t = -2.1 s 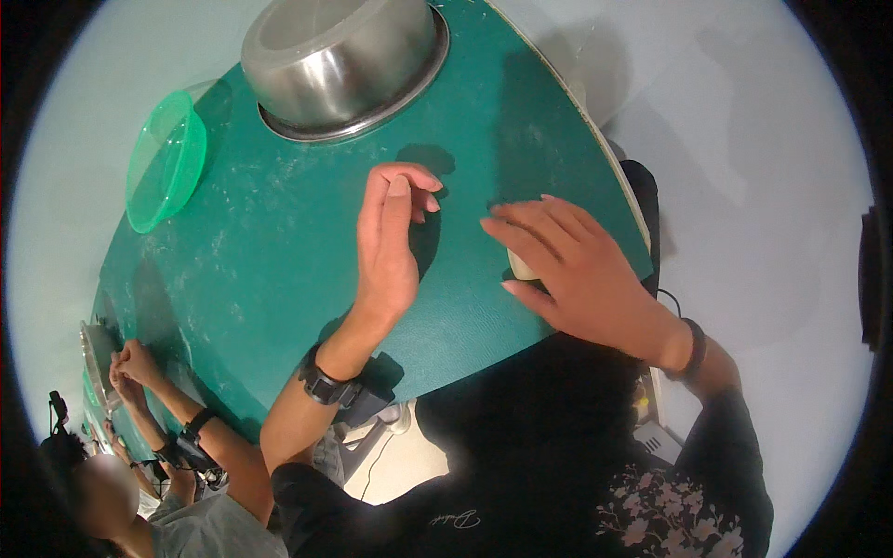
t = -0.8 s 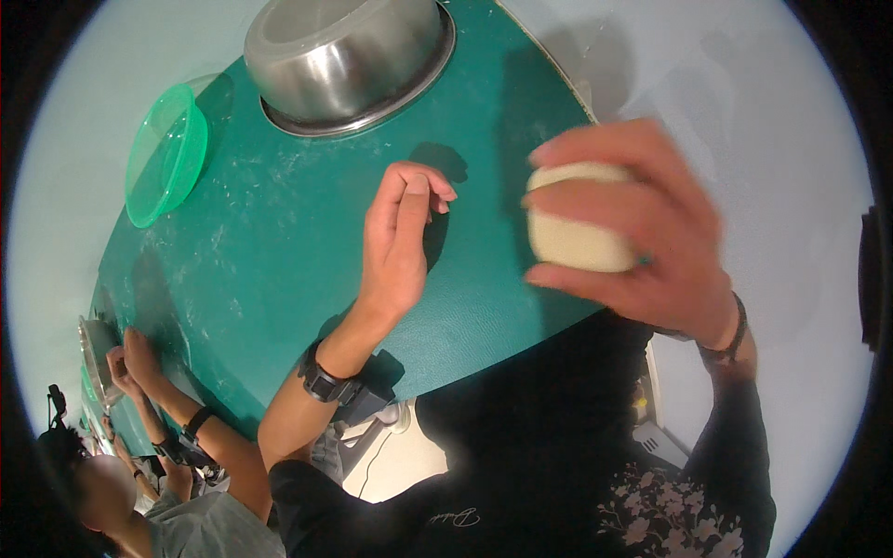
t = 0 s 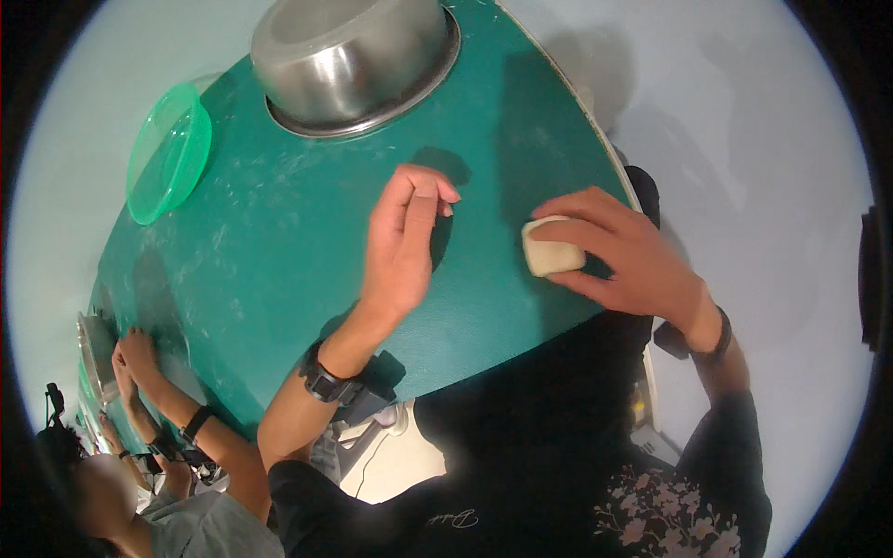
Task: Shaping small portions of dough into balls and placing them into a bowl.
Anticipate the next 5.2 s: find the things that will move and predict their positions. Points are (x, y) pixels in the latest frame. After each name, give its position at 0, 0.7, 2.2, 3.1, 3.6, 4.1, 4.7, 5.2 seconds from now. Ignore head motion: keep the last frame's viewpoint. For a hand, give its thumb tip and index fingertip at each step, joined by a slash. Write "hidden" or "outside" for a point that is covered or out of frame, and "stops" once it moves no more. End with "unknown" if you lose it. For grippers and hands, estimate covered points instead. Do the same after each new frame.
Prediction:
small pale piece of dough: (554, 246) (570, 250) (518, 290) (474, 270) (464, 258) (463, 256) (454, 262) (444, 251)
left hand: (426, 180)/(447, 196) (439, 186)/(453, 202) (452, 208)/(474, 210) (467, 223)/(463, 187) (465, 295)/(473, 231) (469, 309)/(473, 235) (472, 301)/(469, 234) (462, 291)/(463, 222)
right hand: (559, 282)/(536, 239) (579, 279)/(557, 259) (517, 324)/(489, 290) (477, 192)/(472, 84) (483, 59)/(455, 67) (466, 85)/(448, 81) stops

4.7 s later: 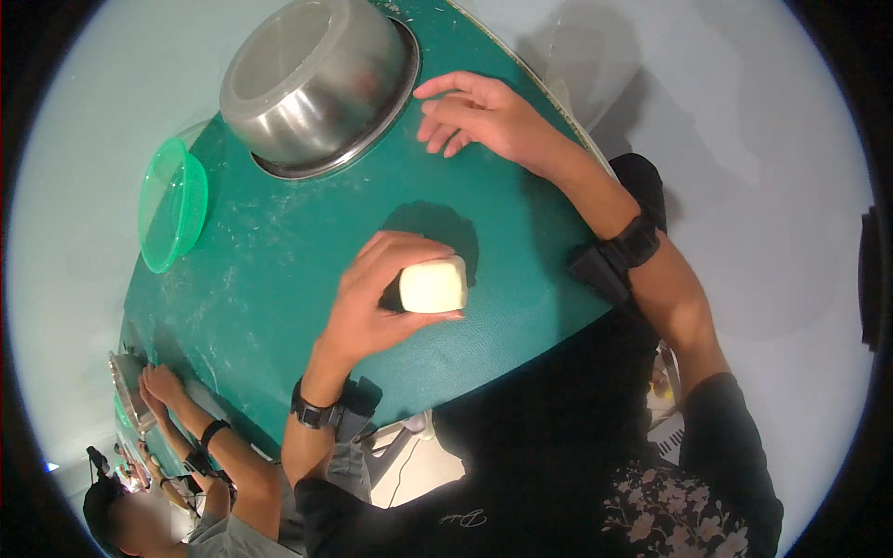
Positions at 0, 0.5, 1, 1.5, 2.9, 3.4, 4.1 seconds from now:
small pale piece of dough: (433, 285) (425, 274) (354, 294) (405, 285) (406, 283) (375, 278) (349, 275)
left hand: (458, 318)/(444, 255) (450, 308)/(440, 243) (385, 322)/(362, 254) (449, 307)/(436, 237) (426, 314)/(426, 249) (381, 309)/(376, 240) (362, 305)/(350, 235)

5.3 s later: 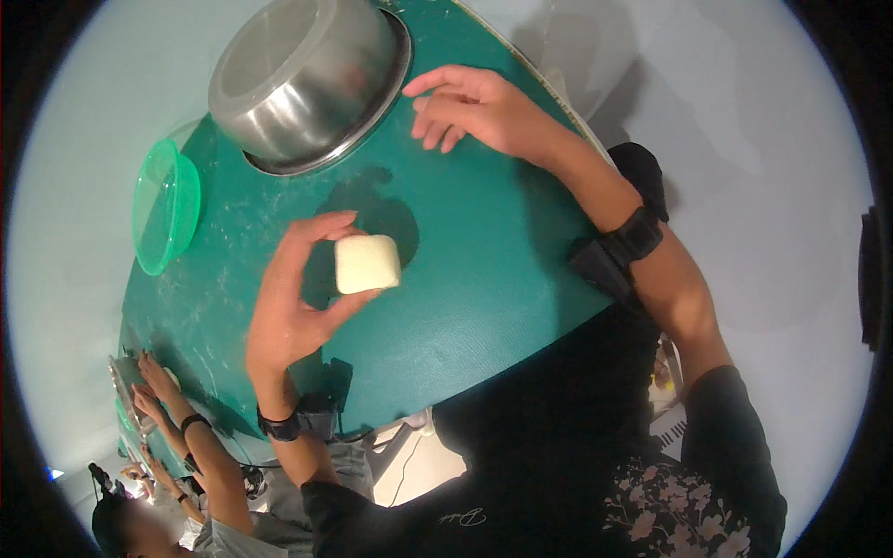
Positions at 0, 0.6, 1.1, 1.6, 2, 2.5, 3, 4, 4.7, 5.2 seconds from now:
small pale piece of dough: (367, 264) (372, 272) (374, 268) (398, 265) (412, 268) (457, 265) hidden hidden hidden hidden
left hand: (363, 290)/(343, 217) (389, 303)/(384, 234) (369, 296)/(366, 232) (399, 297)/(381, 235) (294, 211)/(320, 203) (302, 207)/(329, 213) (316, 205)/(340, 213) (333, 199)/(356, 208) (328, 209)/(352, 219) (339, 203)/(361, 213)
right hand: (418, 106)/(407, 100) (424, 106)/(406, 99) (422, 106)/(410, 98) (421, 108)/(408, 101) (396, 165)/(386, 144) (467, 286)/(422, 259) (436, 298)/(410, 269) (476, 343)/(440, 295) (443, 294)/(403, 252) (476, 312)/(431, 270)

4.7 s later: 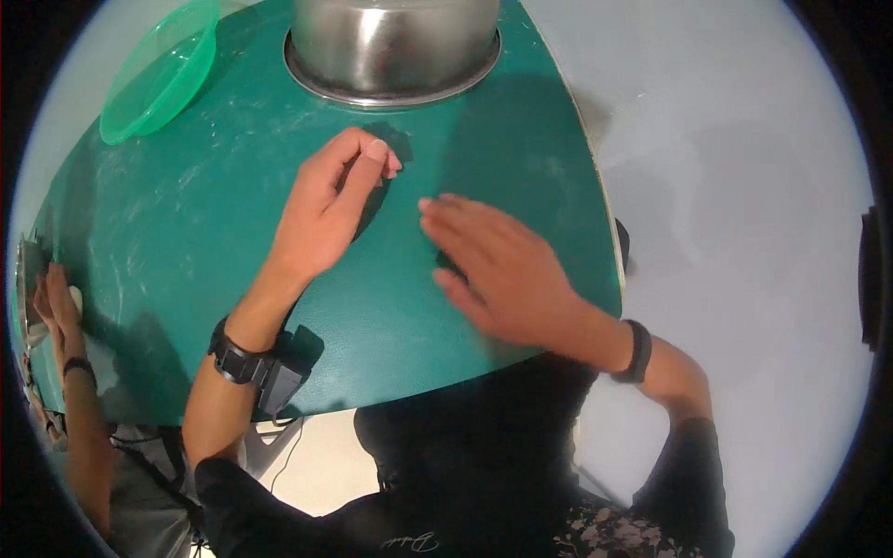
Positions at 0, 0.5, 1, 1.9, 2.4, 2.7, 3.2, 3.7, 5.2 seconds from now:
small pale piece of dough: hidden hidden (524, 283) (555, 258) (519, 287) (517, 285) (521, 289) stops
left hand: (382, 146)/(388, 170) (396, 147)/(399, 169) (401, 150)/(402, 169) (397, 156)/(395, 173) (32, 208)/(34, 194) (61, 192)/(62, 192) (50, 215)/(51, 215) (46, 231)/(46, 232) (67, 285)/(64, 288)
right hand: (447, 282)/(430, 225) (473, 310)/(454, 253) (511, 293)/(496, 230) (529, 269)/(547, 198) (483, 298)/(495, 238) (491, 293)/(501, 238) (497, 293)/(504, 241) (498, 295)/(509, 241) (502, 294)/(512, 249)

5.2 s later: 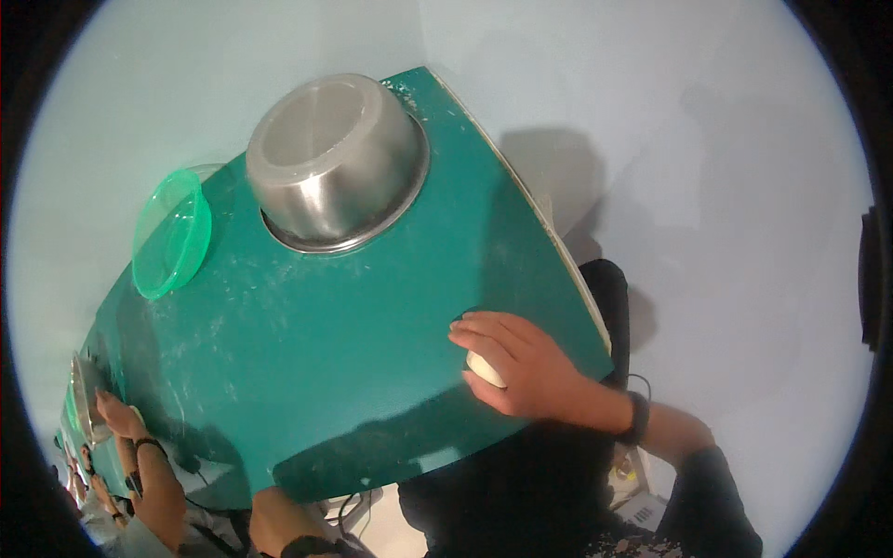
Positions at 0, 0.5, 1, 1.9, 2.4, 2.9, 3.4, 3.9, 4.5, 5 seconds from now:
small pale piece of dough: (487, 365) (489, 393) (516, 397) (489, 377) (503, 372) (524, 343) (492, 345) (531, 349) (507, 360) (499, 359)
left hand: (134, 410)/(131, 412) (374, 302)/(382, 298) (385, 291)/(391, 284) (375, 284)/(382, 279) (391, 262)/(394, 256) (404, 256)/(410, 251) stops
right hand: (472, 373)/(458, 338) (465, 402)/(463, 386) (494, 403)/(492, 374) (466, 388)/(465, 360) (482, 375)/(481, 346) (531, 333)/(516, 314) (465, 336)/(464, 317) (528, 356)/(518, 326) (491, 357)/(486, 336) (487, 366)/(485, 328)

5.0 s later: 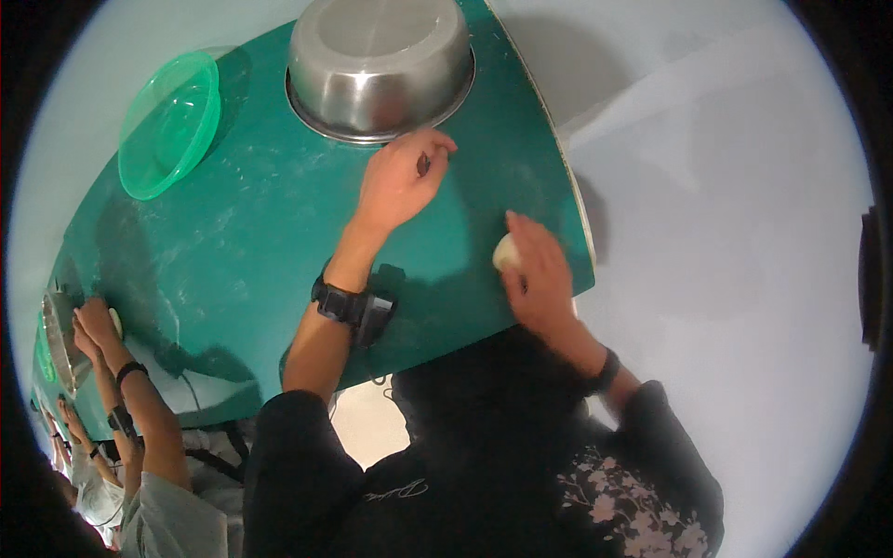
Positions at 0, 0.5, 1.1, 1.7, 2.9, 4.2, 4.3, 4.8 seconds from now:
small pale piece of dough: (511, 254) (523, 237) (530, 233) (536, 221) (504, 268) (517, 248) (534, 238) (534, 250)
right hand: (499, 258)/(504, 225) (512, 237)/(515, 206) (519, 229)/(524, 198) (524, 213)/(527, 196) (482, 289)/(493, 238) (495, 245)/(506, 229) (519, 227)/(523, 218) (530, 209)/(519, 236)

